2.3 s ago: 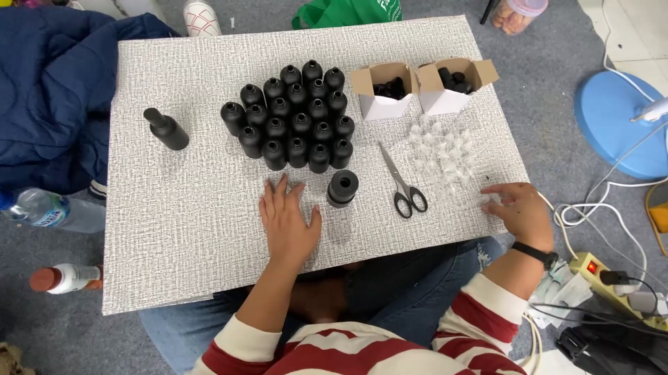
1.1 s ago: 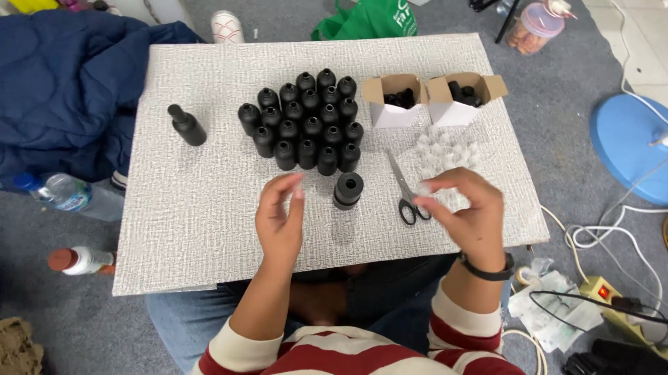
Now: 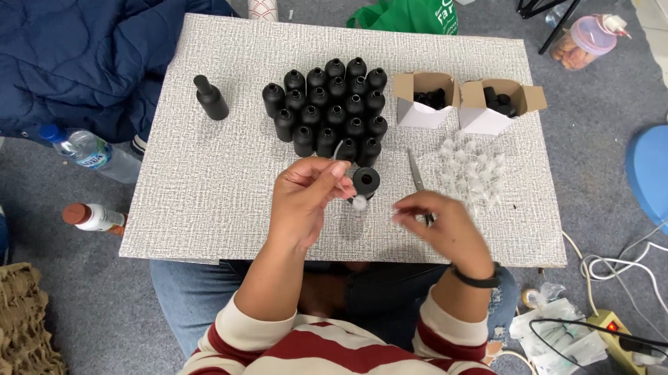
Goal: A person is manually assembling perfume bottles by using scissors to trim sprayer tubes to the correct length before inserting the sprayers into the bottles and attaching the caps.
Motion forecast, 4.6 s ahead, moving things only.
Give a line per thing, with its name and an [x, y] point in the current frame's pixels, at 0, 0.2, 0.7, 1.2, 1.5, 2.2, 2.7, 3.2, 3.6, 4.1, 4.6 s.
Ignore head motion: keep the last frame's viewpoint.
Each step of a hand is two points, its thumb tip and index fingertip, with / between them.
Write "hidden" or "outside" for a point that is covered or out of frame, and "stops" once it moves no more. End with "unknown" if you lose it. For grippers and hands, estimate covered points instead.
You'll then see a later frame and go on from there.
clear sprayer pump with tube: [359, 203] [336, 207] [322, 205] [354, 199] [368, 221] [305, 261] [373, 245] [354, 190] [358, 206] [368, 187] hidden
black-handled scissors: [420, 187] [420, 187] [424, 194] [456, 174] [439, 189] [437, 191] [429, 192] [407, 195] [396, 201] [386, 209] [391, 214]
left hand: [340, 166]/[342, 163] [333, 168]/[334, 164] [329, 169]/[332, 166] [335, 174]/[344, 166] [334, 176]/[342, 172] [346, 186]/[348, 186] [351, 188]/[351, 188] [354, 180]/[352, 181] [358, 182]/[357, 190] [363, 183]/[360, 199] [371, 186]/[365, 202]
right hand: [399, 220]/[394, 209] [429, 222]/[437, 216] [426, 216]/[435, 217] [434, 208]/[438, 194] [397, 220]/[411, 208] [395, 212]/[400, 198] [392, 222]/[390, 191] [374, 227]/[375, 194] [363, 244]/[366, 196] [361, 244]/[373, 212] [355, 252]/[373, 219]

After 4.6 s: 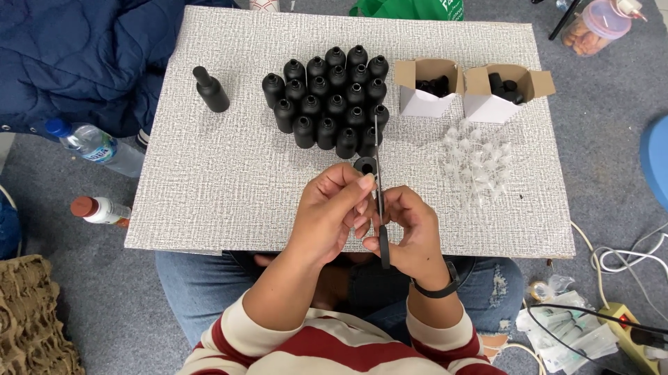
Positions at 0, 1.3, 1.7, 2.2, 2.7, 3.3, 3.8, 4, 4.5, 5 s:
clear sprayer pump with tube: hidden hidden hidden hidden hidden hidden hidden hidden [361, 177] [320, 183]
black-handled scissors: [380, 200] [388, 203] [393, 207] [421, 204] [435, 198] [436, 195] [440, 194] [448, 191] [429, 188] [421, 186]
left hand: [369, 177]/[364, 192] [376, 187]/[368, 196] [382, 184]/[373, 191] [415, 185]/[405, 190] [432, 177]/[424, 180] [436, 176]/[426, 176] [436, 175]/[425, 176] [431, 190]/[422, 193] [357, 179]/[355, 182] [312, 167]/[312, 167]
right hand: [354, 243]/[374, 210] [368, 234]/[390, 225] [375, 232]/[397, 226] [403, 224]/[422, 228] [417, 208]/[429, 226] [422, 207]/[431, 224] [423, 202]/[431, 221] [432, 202]/[439, 220] [435, 209]/[447, 212] [433, 204]/[445, 202]

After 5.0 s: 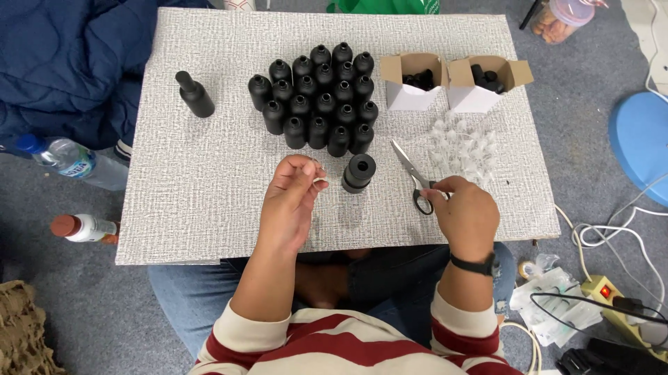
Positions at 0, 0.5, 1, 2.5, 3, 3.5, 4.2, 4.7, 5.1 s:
clear sprayer pump with tube: [319, 181] [389, 142] [424, 143] [508, 146] [498, 167] [489, 193] [460, 189] [444, 190] [436, 183]
black-handled scissors: [416, 178] [417, 173] [417, 165] stops
black perfume bottle: [361, 139] [361, 139] [361, 139] [371, 105] [341, 173] [346, 182] [348, 185] [350, 190] [353, 193]
left hand: [311, 167]/[311, 166] [340, 173]/[345, 175] [400, 192]/[401, 185] [382, 120]/[363, 76] [353, 187]/[355, 147] [360, 197]/[356, 167] [359, 200]/[353, 172] [365, 204]/[360, 177] [368, 209]/[363, 181]
right hand: [428, 195]/[440, 192] [391, 167]/[370, 160] [424, 150]/[417, 150] [495, 146]/[513, 132] [499, 175]/[509, 154] [490, 201]/[502, 192] [462, 195]/[462, 183] [449, 195]/[444, 181] [445, 188]/[439, 174]

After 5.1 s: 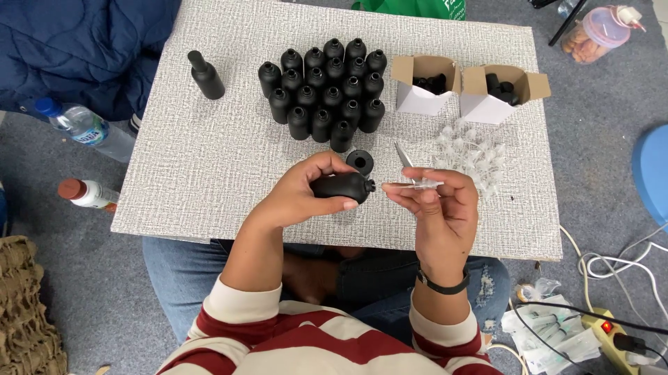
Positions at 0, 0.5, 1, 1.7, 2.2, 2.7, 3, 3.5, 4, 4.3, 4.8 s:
clear sprayer pump with tube: [425, 184] [425, 182] [418, 181] [395, 185] [389, 187] [391, 188] [384, 190] [384, 190] [379, 191] [385, 190] [385, 190]
black perfume bottle: [341, 186] [343, 189] [342, 187] [343, 188] [344, 190] [346, 194] [346, 194] [346, 195] [344, 196] [352, 202] [352, 204]
left hand: [354, 204]/[353, 176] [354, 203]/[354, 179] [353, 204]/[351, 177] [353, 202]/[353, 179] [354, 201]/[357, 184] [357, 202]/[359, 188] [358, 202]/[360, 187] [358, 193]/[362, 188] [358, 192]/[361, 190] [359, 185]/[378, 197] [353, 182]/[377, 202]
right hand: [433, 190]/[430, 176] [433, 186]/[429, 171] [423, 183]/[420, 170] [397, 188]/[397, 177] [390, 188]/[390, 176] [392, 190]/[392, 179] [380, 193]/[380, 181] [377, 193]/[380, 181] [369, 197]/[374, 180] [383, 198]/[377, 179] [392, 187]/[384, 179]

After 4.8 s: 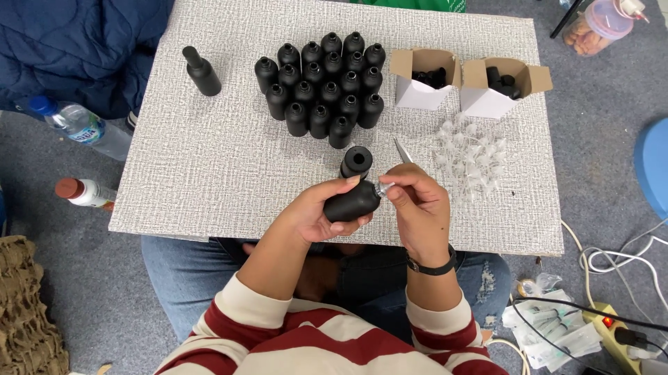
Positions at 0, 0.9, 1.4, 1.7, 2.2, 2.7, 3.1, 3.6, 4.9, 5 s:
clear sprayer pump with tube: [383, 187] [344, 168] [316, 160] [317, 159] [314, 158] [313, 156] [313, 148] [313, 148] [284, 132] [289, 130]
black perfume bottle: [351, 202] [326, 189] [308, 168] [308, 167] [305, 166] [311, 169] [310, 172] [309, 173] [287, 160] [290, 161]
left hand: [352, 179]/[376, 200] [321, 186]/[340, 173] [327, 179]/[306, 157] [326, 178]/[306, 156] [321, 177]/[302, 157] [320, 176]/[308, 155] [306, 168]/[312, 154] [306, 167]/[313, 154] [271, 150]/[296, 147] [275, 147]/[300, 144]
right hand: [390, 185]/[382, 176] [437, 155]/[430, 146] [450, 59]/[454, 50] [444, 61]/[442, 64] [438, 61]/[439, 69] [434, 67]/[434, 73] [434, 75]/[422, 74] [428, 77]/[435, 84] [461, 141]/[451, 143] [450, 147]/[439, 146]

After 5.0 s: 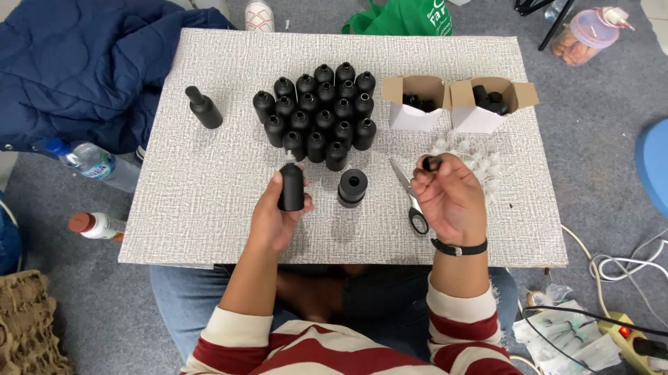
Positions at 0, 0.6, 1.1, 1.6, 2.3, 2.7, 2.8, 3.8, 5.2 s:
clear sprayer pump with tube: [289, 157] [357, 199] [362, 209] [363, 208] [357, 211] [354, 213] [354, 212] [350, 209] [330, 188]
black perfume bottle: [291, 186] [330, 220] [331, 226] [332, 225] [328, 228] [326, 226] [326, 224] [326, 219] [302, 195]
small black collar cap: [431, 164] [373, 190] [377, 201] [379, 200] [366, 207] [363, 210] [363, 210] [357, 207] [338, 185]
black cylindrical pressing tool: [352, 187] [352, 187] [352, 187] [352, 187] [352, 187] [352, 187] [352, 187] [352, 187] [390, 164]
left hand: [275, 174]/[300, 170] [327, 210]/[342, 202] [331, 208]/[346, 209] [333, 204]/[346, 209] [329, 205]/[341, 214] [330, 201]/[339, 214] [330, 201]/[337, 214] [330, 201]/[332, 211] [312, 210]/[308, 177]
right hand: [443, 165]/[432, 165] [378, 198]/[378, 185] [367, 209]/[362, 195] [365, 209]/[362, 197] [370, 211]/[368, 193] [366, 215]/[365, 203] [365, 214]/[365, 203] [359, 208]/[359, 200] [411, 163]/[412, 139]

